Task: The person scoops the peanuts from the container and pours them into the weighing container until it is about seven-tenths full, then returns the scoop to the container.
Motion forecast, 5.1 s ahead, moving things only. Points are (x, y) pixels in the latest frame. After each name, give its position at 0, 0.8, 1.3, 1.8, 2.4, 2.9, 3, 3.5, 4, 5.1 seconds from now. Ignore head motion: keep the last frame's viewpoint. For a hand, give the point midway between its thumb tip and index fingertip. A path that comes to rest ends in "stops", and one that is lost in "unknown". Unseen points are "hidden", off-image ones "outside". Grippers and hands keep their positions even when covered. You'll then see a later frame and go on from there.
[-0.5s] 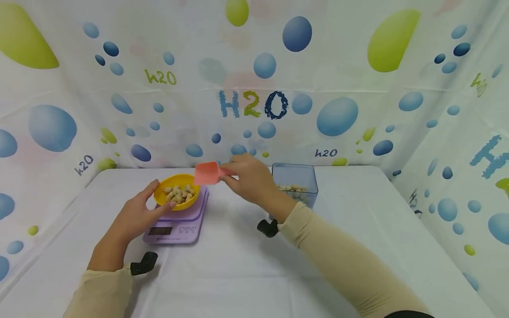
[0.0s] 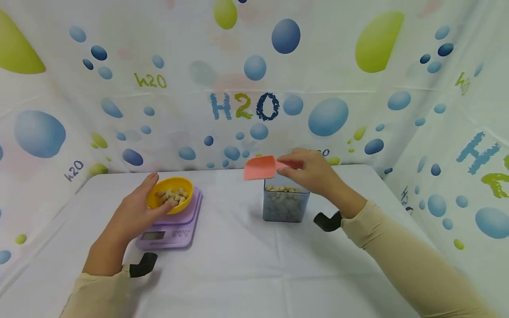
pink plastic scoop: (263, 168) (297, 168) (298, 175) (291, 176) (280, 183) (280, 183) (281, 183) (279, 182) (283, 182) (286, 176)
left hand: (161, 188) (236, 178) (261, 181) (264, 179) stops
right hand: (271, 167) (302, 168) (300, 172) (291, 173) (281, 182) (282, 183) (283, 183) (280, 183) (285, 180) (290, 174)

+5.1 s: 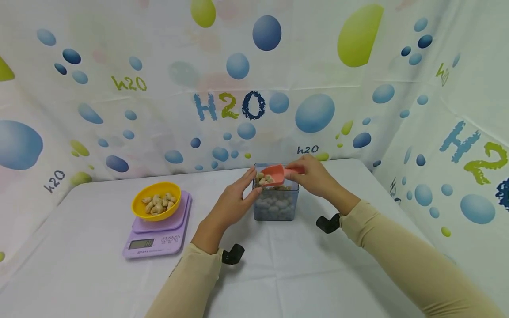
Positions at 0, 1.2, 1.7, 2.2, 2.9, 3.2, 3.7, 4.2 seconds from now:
pink plastic scoop: (274, 175) (284, 169) (269, 158) (227, 162) (178, 176) (179, 179) (175, 184) (174, 186)
scoopful of peanuts: (265, 178) (271, 170) (255, 159) (211, 164) (163, 179) (165, 182) (168, 189) (161, 195)
left hand: (253, 179) (252, 177) (216, 175) (157, 184) (136, 202) (137, 202) unknown
right hand: (278, 172) (291, 166) (276, 156) (234, 159) (186, 173) (184, 177) (177, 184) (177, 183)

